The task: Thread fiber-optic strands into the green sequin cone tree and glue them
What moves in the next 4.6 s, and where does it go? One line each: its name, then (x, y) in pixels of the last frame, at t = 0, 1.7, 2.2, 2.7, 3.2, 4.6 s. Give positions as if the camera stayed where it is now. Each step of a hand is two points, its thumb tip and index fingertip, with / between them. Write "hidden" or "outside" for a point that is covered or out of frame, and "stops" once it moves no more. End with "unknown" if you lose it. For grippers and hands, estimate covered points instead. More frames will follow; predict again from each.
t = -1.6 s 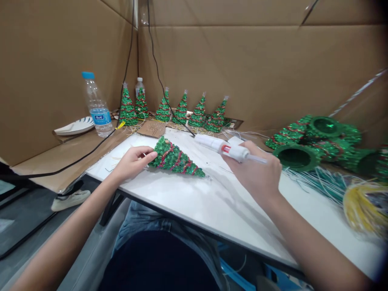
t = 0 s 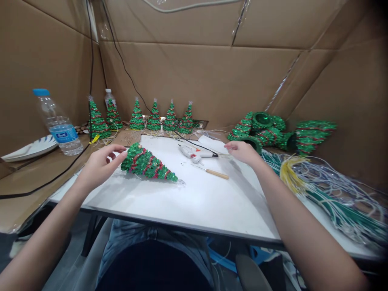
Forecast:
green sequin cone tree with red trim: (145, 164) (159, 175) (144, 173) (143, 169) (143, 166) (138, 165)
thin yellow fiber-optic strand: (221, 153) (250, 133) (187, 148) (180, 157) (183, 159) (187, 153)
right hand: (231, 152)/(223, 149) (261, 133)/(261, 128) (218, 136)/(222, 132) (213, 143)/(215, 139) (212, 143)/(215, 140) (214, 144)/(214, 147)

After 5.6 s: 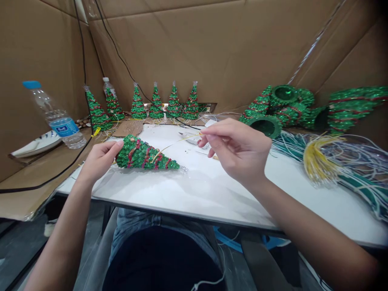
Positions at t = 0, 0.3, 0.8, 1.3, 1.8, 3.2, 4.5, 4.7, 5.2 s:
green sequin cone tree with red trim: (141, 156) (143, 155) (147, 153) (146, 152) (148, 152) (153, 151) stops
thin yellow fiber-optic strand: (178, 141) (182, 144) (172, 155) (155, 156) (157, 154) (161, 158) (159, 157) (163, 158) (160, 156)
left hand: (124, 142)/(121, 157) (125, 141)/(121, 155) (128, 136)/(125, 150) (129, 134)/(126, 148) (129, 135)/(124, 150) (131, 141)/(131, 153) (130, 142)/(127, 155) (130, 141)/(124, 155) (130, 140)/(135, 153)
right hand: (208, 137)/(199, 136) (218, 139)/(210, 138) (196, 160)/(192, 158) (157, 156)/(161, 157) (164, 150)/(165, 156) (169, 162)/(171, 167) (164, 159)/(168, 161) (176, 162)/(177, 166) (168, 157)/(172, 160)

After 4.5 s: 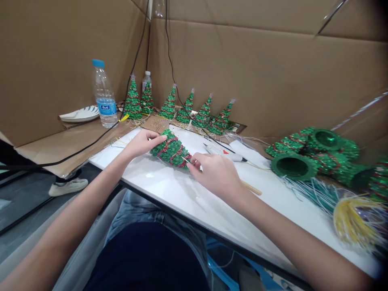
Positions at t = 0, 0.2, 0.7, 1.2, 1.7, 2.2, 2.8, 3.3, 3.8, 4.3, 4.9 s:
thin yellow fiber-optic strand: (187, 160) (190, 163) (189, 159) (188, 158) (186, 157) (185, 156) (182, 154) (181, 152) (185, 155) (186, 156) (182, 155)
left hand: (167, 137)/(158, 148) (167, 137)/(156, 148) (169, 136)/(164, 148) (170, 135)/(164, 150) (170, 135)/(169, 149) (171, 136)/(168, 151) (170, 138)/(155, 149) (170, 143)/(158, 145) (169, 139)/(170, 127) stops
right hand: (193, 164)/(194, 167) (204, 170)/(203, 175) (198, 163)/(199, 167) (200, 163)/(197, 167) (197, 160)/(192, 164) (193, 157)/(190, 162) (190, 155)/(190, 161) (189, 156)/(184, 158) (195, 158)/(191, 161) (195, 159)/(193, 161) (187, 157)/(186, 160)

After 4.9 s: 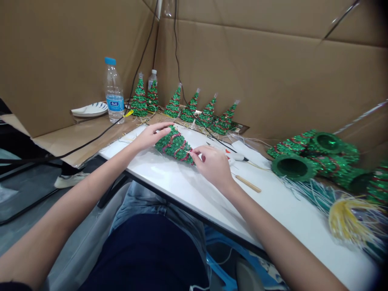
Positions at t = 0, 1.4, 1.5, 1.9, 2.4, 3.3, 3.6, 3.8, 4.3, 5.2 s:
right hand: (192, 153)/(191, 156) (189, 150)/(190, 145) (188, 150)/(189, 142) (185, 152)/(184, 143) stops

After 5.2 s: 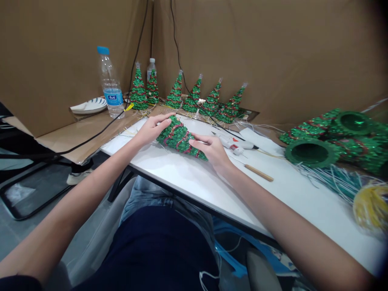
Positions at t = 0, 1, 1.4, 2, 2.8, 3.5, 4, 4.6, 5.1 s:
green sequin cone tree with red trim: (178, 137) (178, 137) (177, 137) (178, 137) (179, 138) (185, 138) stops
white hot glue gun: (233, 144) (233, 144) (233, 144) (233, 144) (233, 144) (232, 142) (238, 140) (248, 120) (222, 128)
left hand: (171, 120)/(178, 114) (172, 120)/(178, 114) (172, 121)/(177, 114) (172, 120)/(178, 115) (172, 118)/(178, 114) (187, 141)/(180, 115) stops
right hand: (188, 141)/(187, 133) (186, 142)/(187, 134) (187, 141)/(187, 134) (186, 142)/(187, 135) (238, 133)/(230, 128) (246, 149)/(235, 140) (242, 148)/(236, 142) (225, 131)/(227, 131) (199, 143)/(205, 139)

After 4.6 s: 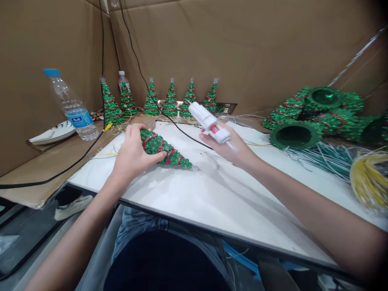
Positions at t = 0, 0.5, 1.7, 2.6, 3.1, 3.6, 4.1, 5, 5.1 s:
white hot glue gun: (209, 123) (185, 136) (184, 141) (213, 141) (203, 161) (199, 162) (197, 168) (206, 153) (207, 147)
right hand: (200, 134)/(202, 133) (174, 154)/(181, 147) (172, 157)/(179, 149) (202, 147)/(212, 151) (207, 160)/(209, 163) (203, 164)/(204, 163) (204, 158)/(201, 158) (203, 155)/(205, 154) (201, 151)/(204, 152)

